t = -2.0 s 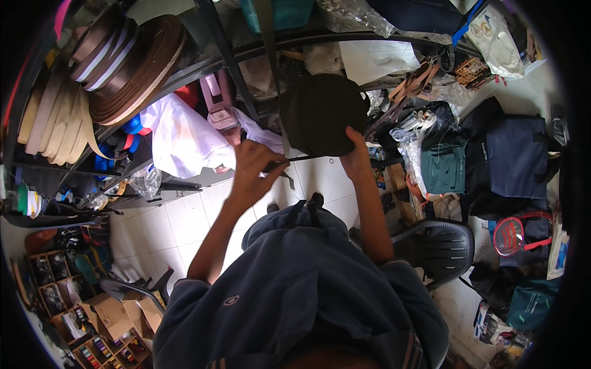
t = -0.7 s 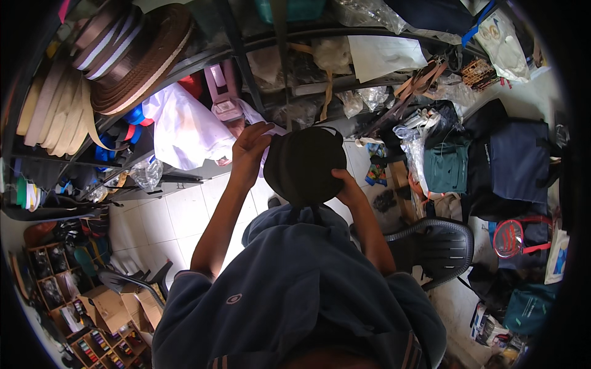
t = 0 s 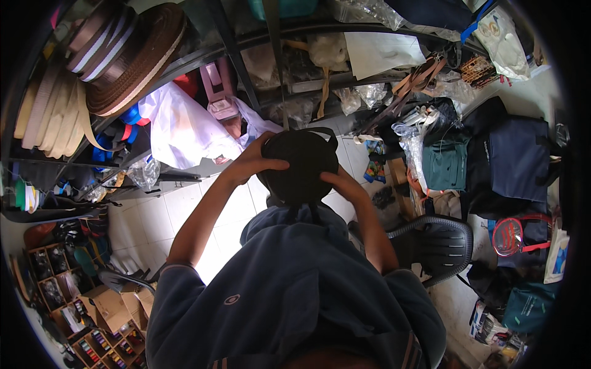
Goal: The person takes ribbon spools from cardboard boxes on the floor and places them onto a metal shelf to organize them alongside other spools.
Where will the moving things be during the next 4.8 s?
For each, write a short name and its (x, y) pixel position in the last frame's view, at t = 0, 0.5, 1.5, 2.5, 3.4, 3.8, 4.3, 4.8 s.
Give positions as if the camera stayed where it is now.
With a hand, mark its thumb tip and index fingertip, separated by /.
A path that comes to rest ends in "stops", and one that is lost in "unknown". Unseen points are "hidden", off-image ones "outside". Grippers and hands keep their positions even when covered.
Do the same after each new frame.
olive green webbing roll: (297, 167) (286, 179) (288, 162) (305, 126) (320, 124) (336, 81) hidden hidden
left hand: (288, 166)/(283, 138) (276, 181)/(290, 143) (273, 163)/(275, 123) (290, 147)/(268, 135) (277, 116)/(276, 104) (303, 90)/(272, 35) unknown
right hand: (322, 170)/(316, 154) (305, 138)/(304, 140) (322, 149)/(327, 148) (327, 141)/(335, 134) (347, 134)/(354, 121) (383, 105)/(378, 80) unknown

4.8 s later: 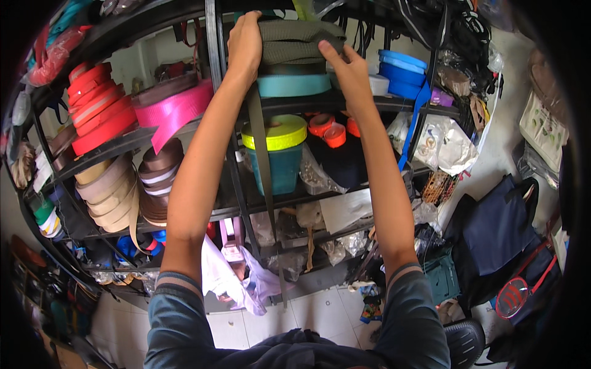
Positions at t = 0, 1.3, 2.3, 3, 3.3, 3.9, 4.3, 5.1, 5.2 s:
olive green webbing roll: (297, 43) (290, 55) (290, 55) (290, 55) (290, 55) (290, 55) hidden hidden hidden
long olive webbing strap: (263, 161) (262, 181) (361, 182) (375, 120) (383, 133) (369, 167) (315, 190) (288, 239) (281, 257)
left hand: (251, 15)/(260, 16) (265, 87)/(268, 65) (286, 101)/(289, 82) (277, 74)/(273, 64) (329, 131)/(332, 117) (354, 163)/(355, 155) (332, 188)/(336, 187) outside outside
right hand: (321, 46)/(324, 47) (275, 151)/(286, 141) (359, 80)/(359, 83) (327, 68)/(330, 61) (330, 69)/(335, 60) (336, 90)/(346, 83) (326, 109)/(332, 94) (272, 310)/(267, 308) (250, 339)/(248, 343)

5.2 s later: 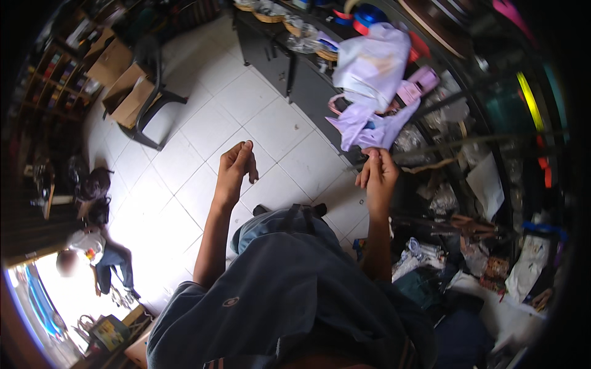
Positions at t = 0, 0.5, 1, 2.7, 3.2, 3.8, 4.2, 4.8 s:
left hand: (248, 142)/(251, 162) (137, 197)/(145, 200) (102, 197)/(109, 194) (50, 131)/(51, 134) (62, 85)/(63, 88) (94, 58)/(97, 58) (113, 70)/(118, 66) (111, 67)/(117, 60)
right hand: (373, 153)/(364, 154) (178, 159)/(173, 157) (112, 151)/(116, 154) (64, 106)/(65, 108) (75, 75)/(77, 75) (89, 57)/(91, 58) (95, 59)/(97, 60) (96, 59)/(98, 60)

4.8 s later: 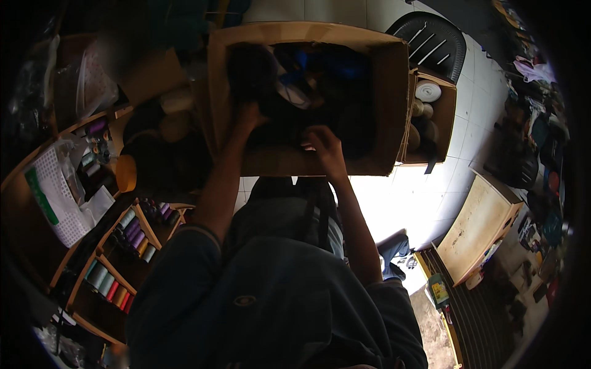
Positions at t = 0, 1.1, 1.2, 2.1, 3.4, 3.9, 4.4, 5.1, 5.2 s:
teal webbing roll: (282, 132) outside outside outside (366, 175) (364, 170) (367, 173) (372, 189) (373, 194)
dark grey webbing roll: hidden hidden hidden hidden hidden hidden (277, 129) (247, 104) (240, 101)
left hand: (267, 115)/(260, 94) (256, 128)/(240, 94) (255, 121)/(238, 87) (237, 141)/(213, 108) (261, 107)/(258, 96) (267, 108)/(262, 89) (274, 115)/(264, 104) (230, 113)/(217, 81) (216, 113)/(199, 76)
right hand: (310, 135)/(307, 131) (280, 161)/(283, 135) (271, 178)/(270, 154) (323, 157)/(337, 143) (382, 178)/(372, 162) (381, 177)/(368, 161) (380, 174)/(372, 157) (377, 171)/(376, 152) (377, 170)/(376, 151)

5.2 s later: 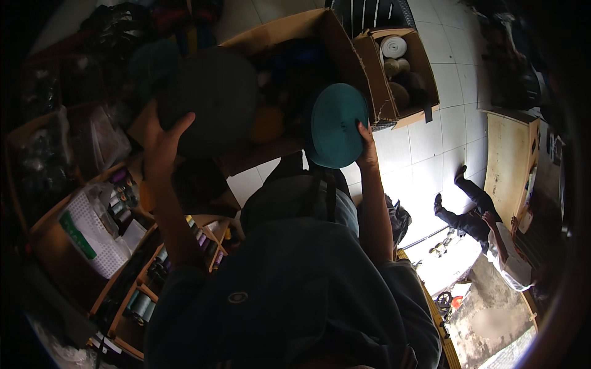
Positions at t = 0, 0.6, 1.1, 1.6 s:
teal webbing roll: (337, 125) (340, 136) (364, 159) (356, 156)
dark grey webbing roll: (209, 101) (263, 118) (297, 116) (289, 112)
left hand: (192, 112)/(177, 96) (251, 133)/(238, 111) (270, 114)/(262, 95) (245, 98)/(259, 94)
right hand: (360, 123)/(355, 110) (360, 130)/(337, 122) (373, 137)/(349, 127) (367, 138)/(346, 128)

